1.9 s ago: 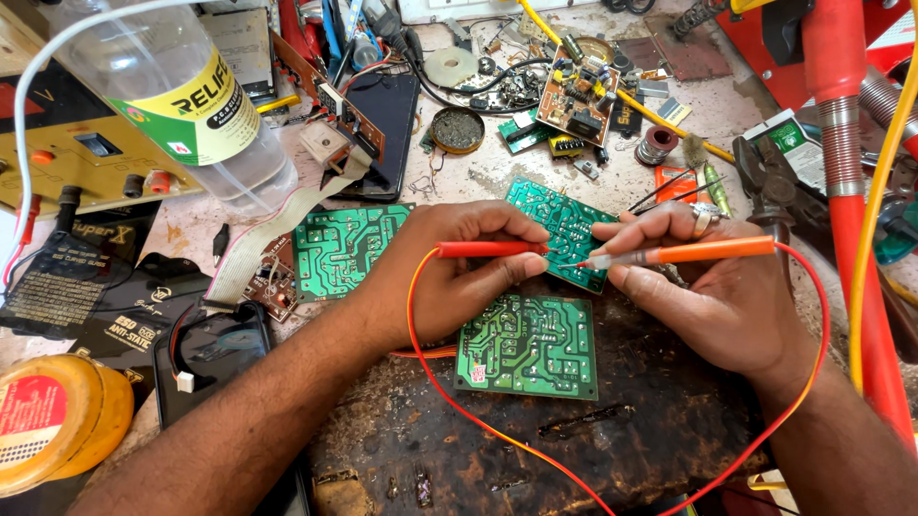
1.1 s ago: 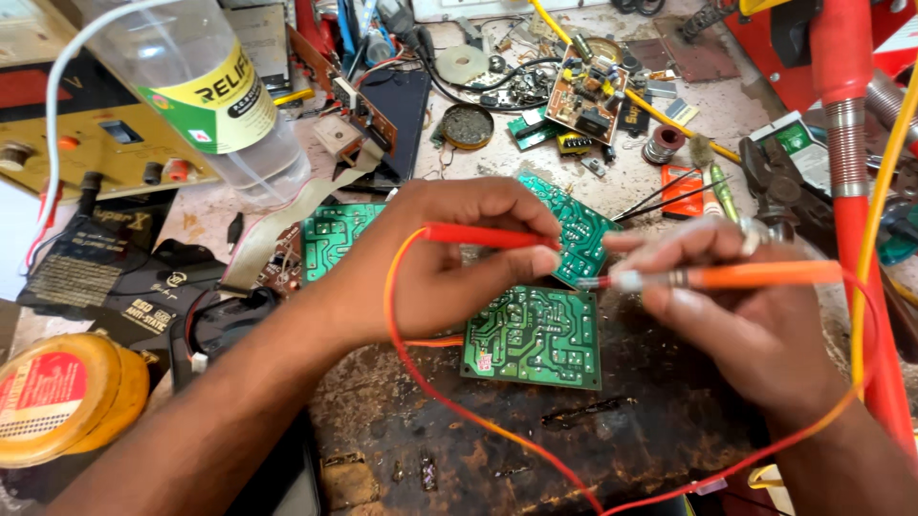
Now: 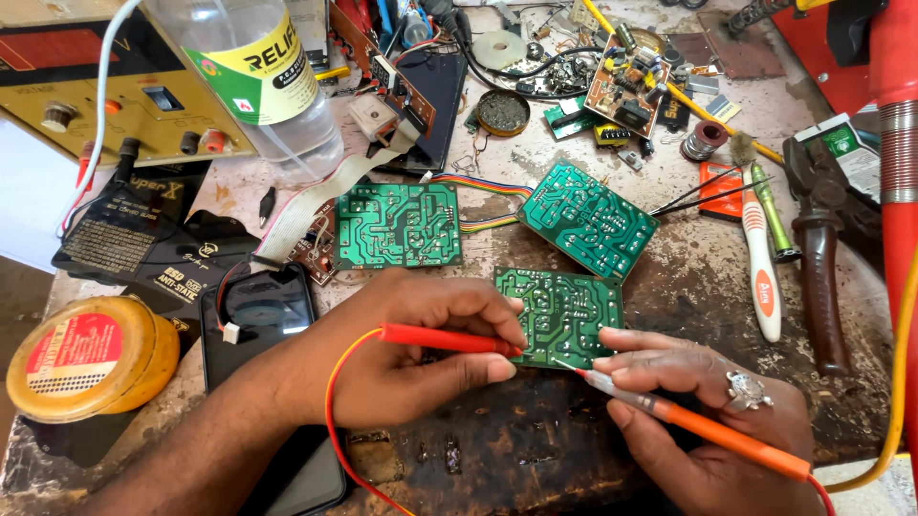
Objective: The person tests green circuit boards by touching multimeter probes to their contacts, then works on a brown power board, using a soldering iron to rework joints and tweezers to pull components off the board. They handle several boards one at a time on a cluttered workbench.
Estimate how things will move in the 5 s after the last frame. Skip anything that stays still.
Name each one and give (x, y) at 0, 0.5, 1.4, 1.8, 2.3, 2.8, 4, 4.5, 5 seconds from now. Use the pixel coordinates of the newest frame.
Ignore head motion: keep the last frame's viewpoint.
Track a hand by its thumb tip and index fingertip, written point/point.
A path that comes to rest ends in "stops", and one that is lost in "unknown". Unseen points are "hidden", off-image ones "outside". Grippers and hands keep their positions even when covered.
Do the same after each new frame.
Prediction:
red test probe: (450, 340) (447, 337) (455, 325) (476, 323) (478, 321) (477, 321) (359, 328) (189, 295) (419, 290)
orange test probe: (694, 423) (692, 421) (696, 430) (694, 442) (671, 437) (665, 434) (681, 417) (717, 333) (714, 328)
brown power board with green underside and orange wires: (559, 318) (560, 319) (559, 317) (561, 315) (561, 315) (561, 315) (559, 311) (563, 300) (568, 258)
left hand: (502, 376)/(511, 346) (498, 376)/(507, 344) (506, 364)/(513, 338) (527, 364)/(526, 340) (526, 364)/(527, 341) (526, 362)/(527, 342) (438, 254)/(425, 207) (226, 172)/(252, 135) (478, 265)/(466, 196)
right hand: (617, 401)/(622, 374) (618, 399)/(621, 372) (616, 406)/(621, 383) (614, 412)/(619, 385) (600, 410)/(603, 387) (597, 409)/(600, 386) (620, 345)/(629, 316) (641, 302)/(635, 284) (643, 294)/(651, 268)

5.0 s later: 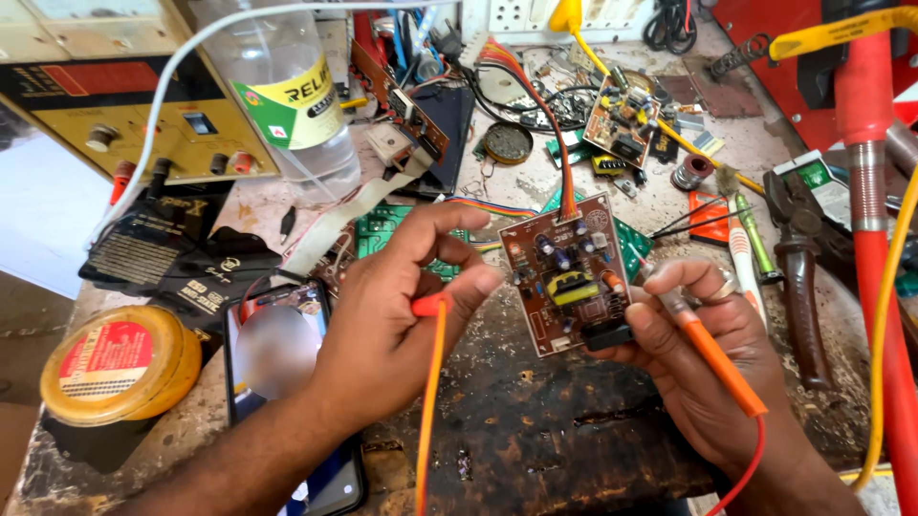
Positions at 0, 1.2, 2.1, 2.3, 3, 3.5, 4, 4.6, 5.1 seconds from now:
red test probe: (435, 304) (411, 276) (412, 276) (417, 275) (302, 285) (356, 298) (302, 275) (389, 320) (371, 341)
orange test probe: (706, 344) (641, 314) (647, 300) (658, 301) (653, 423) (627, 415) (747, 342) (839, 290) (777, 306)
brown power board with green underside and orange wires: (569, 278) (502, 257) (501, 258) (506, 256) (558, 323) (548, 324) stops
left hand: (490, 281)/(479, 218) (493, 283)/(469, 183) (493, 285)/(478, 185) (492, 287)/(474, 189) (352, 212)/(393, 243) (402, 242)/(458, 272) (331, 205)/(412, 223) (469, 258)/(459, 240) (473, 298)/(476, 301)
right hand: (640, 312)/(647, 287) (577, 291)/(581, 269) (565, 283)/(583, 250) (577, 285)/(597, 247) (594, 371)/(617, 361) (574, 388)/(584, 351) (677, 300)/(683, 274) (750, 271)/(732, 236) (735, 267)/(711, 244)

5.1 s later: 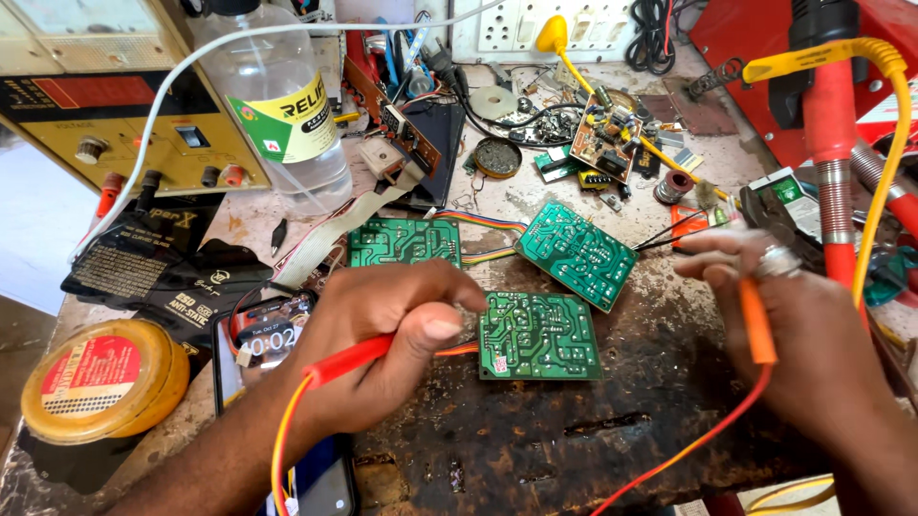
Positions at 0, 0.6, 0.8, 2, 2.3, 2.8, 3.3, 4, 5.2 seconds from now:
red test probe: (364, 353) (369, 299) (346, 268) (311, 263) (296, 273) (269, 290) stops
orange test probe: (755, 315) hidden hidden (672, 343) (672, 343) (672, 343) (672, 343) hidden hidden
brown power board with green underside and orange wires: (538, 337) (538, 337) (536, 328) (523, 333) (523, 333) (529, 331) (535, 326) (513, 326) (511, 313)
teal-green circuit board with rainbow wires: (575, 254) (575, 254) (575, 254) (694, 165) stops
left hand: (465, 310)/(467, 312) (404, 270)/(408, 233) (354, 280)/(387, 201) (273, 247)/(354, 195) (304, 232)/(358, 182) (524, 431)/(532, 307) (510, 346)/(511, 314) (504, 354)/(516, 282) (498, 335)/(497, 244)
right hand: (715, 278)/(692, 256) (582, 375)/(582, 306) (564, 377)/(561, 333) (675, 216)/(711, 175) (635, 209)/(651, 184) (590, 228)/(590, 217) (585, 201)/(591, 201) (584, 295)/(566, 270) (536, 302)/(546, 293)

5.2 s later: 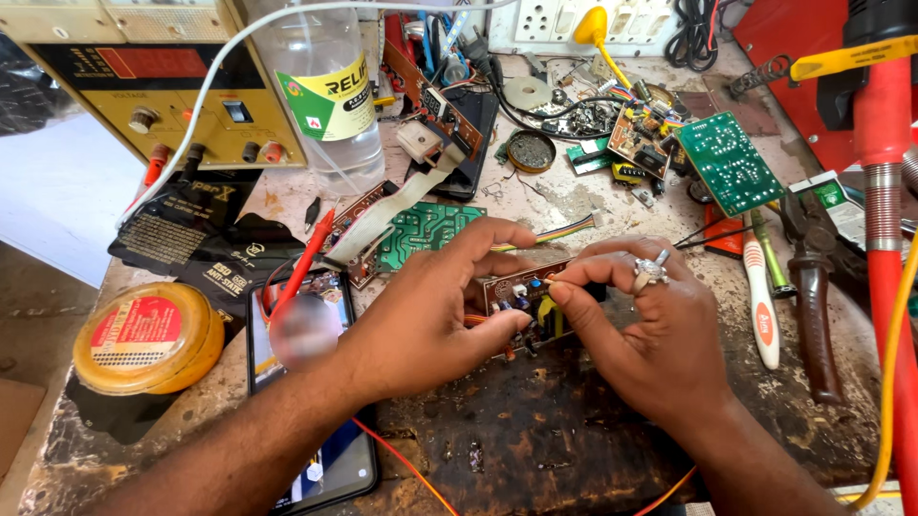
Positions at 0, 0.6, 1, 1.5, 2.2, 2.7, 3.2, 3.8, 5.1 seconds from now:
brown power board with green underside and orange wires: (536, 302) (534, 302) (535, 300) (535, 294) (541, 298) (545, 305) (560, 302) (577, 325) (578, 323)
left hand: (523, 323)/(527, 232) (527, 332)/(519, 229) (532, 333)/(525, 224) (529, 317)/(535, 250) (512, 323)/(523, 279) (526, 317)/(539, 278) (523, 327)/(540, 305) (518, 336)/(545, 318) (529, 296)/(526, 280)
right hand: (563, 292)/(573, 285) (550, 288)/(562, 279) (551, 288)/(564, 281) (548, 309)/(562, 290) (547, 321)/(561, 299) (547, 327)/(557, 307) (543, 334)/(568, 311) (549, 356)/(563, 307) (543, 340)/(566, 289)

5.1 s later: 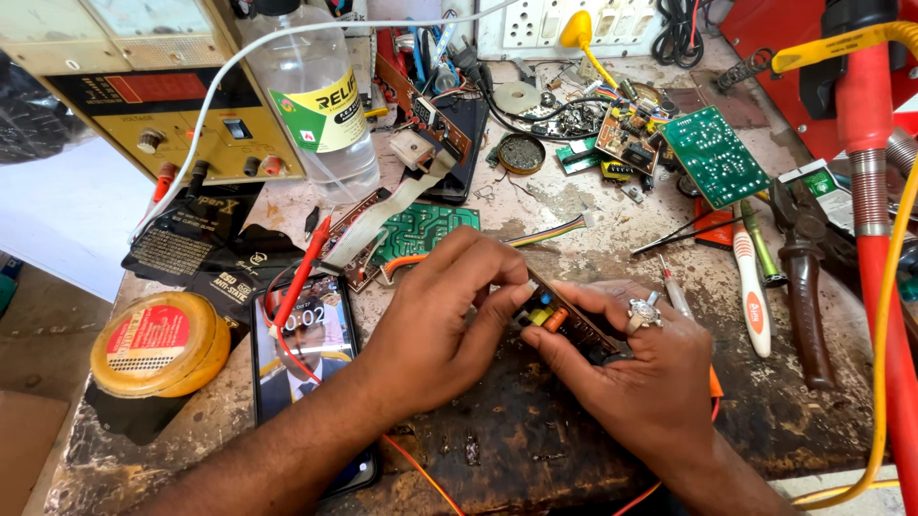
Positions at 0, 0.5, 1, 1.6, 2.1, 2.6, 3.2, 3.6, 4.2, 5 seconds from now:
brown power board with green underside and orange wires: (568, 318) (570, 306) (580, 302) (578, 291) (588, 283) (589, 287) (594, 300) (586, 296) (586, 296) (582, 304)
left hand: (518, 293)/(515, 278) (518, 275)/(518, 261) (533, 265)/(537, 251) (532, 269)/(534, 255) (557, 369)/(543, 340) (542, 296)/(540, 292) (552, 263)/(548, 256) (542, 262)/(539, 246) (542, 265)/(542, 247) (536, 270)/(540, 252)
right hand: (536, 336)/(556, 286) (541, 324)/(562, 280) (556, 317)/(582, 288) (556, 312)/(580, 280) (583, 297)/(604, 265) (572, 302)/(593, 269) (559, 311)/(586, 268) (558, 312)/(586, 268) (560, 314)/(587, 270) (554, 320)/(582, 271)

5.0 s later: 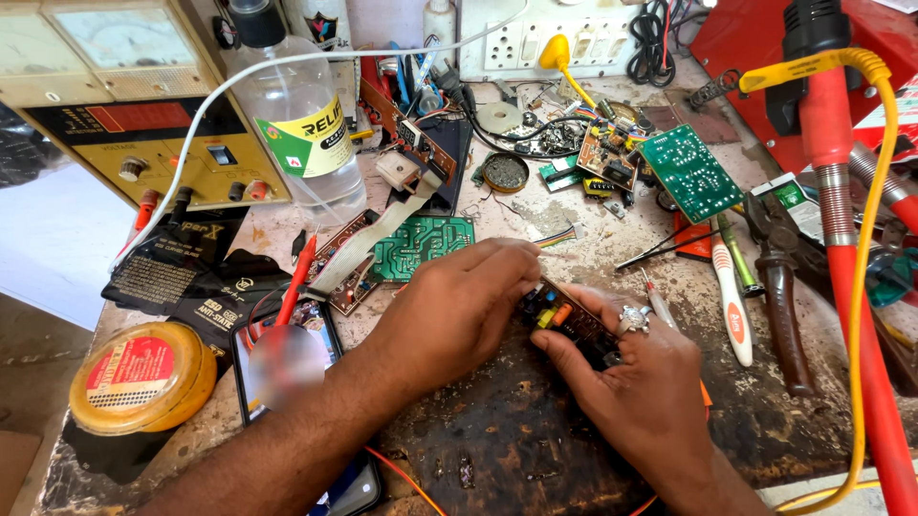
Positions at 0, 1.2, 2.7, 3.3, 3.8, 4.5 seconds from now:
brown power board with green underside and orange wires: (569, 321) (567, 326) (583, 331) (585, 331) (587, 335) (591, 340)
yellow soldering iron: (789, 72) (789, 72) (653, 84) (622, 88) (769, 176) (713, 195)
left hand: (524, 289)/(526, 271) (526, 307)/(529, 288) (537, 313)/(530, 299) (535, 313)/(532, 298) (536, 315)/(531, 301) (532, 328)/(529, 314)
right hand: (542, 338)/(568, 288) (616, 344)/(624, 253) (640, 77)/(632, 101) (606, 85)/(601, 102) (795, 140)/(766, 168) (725, 154)/(710, 183)

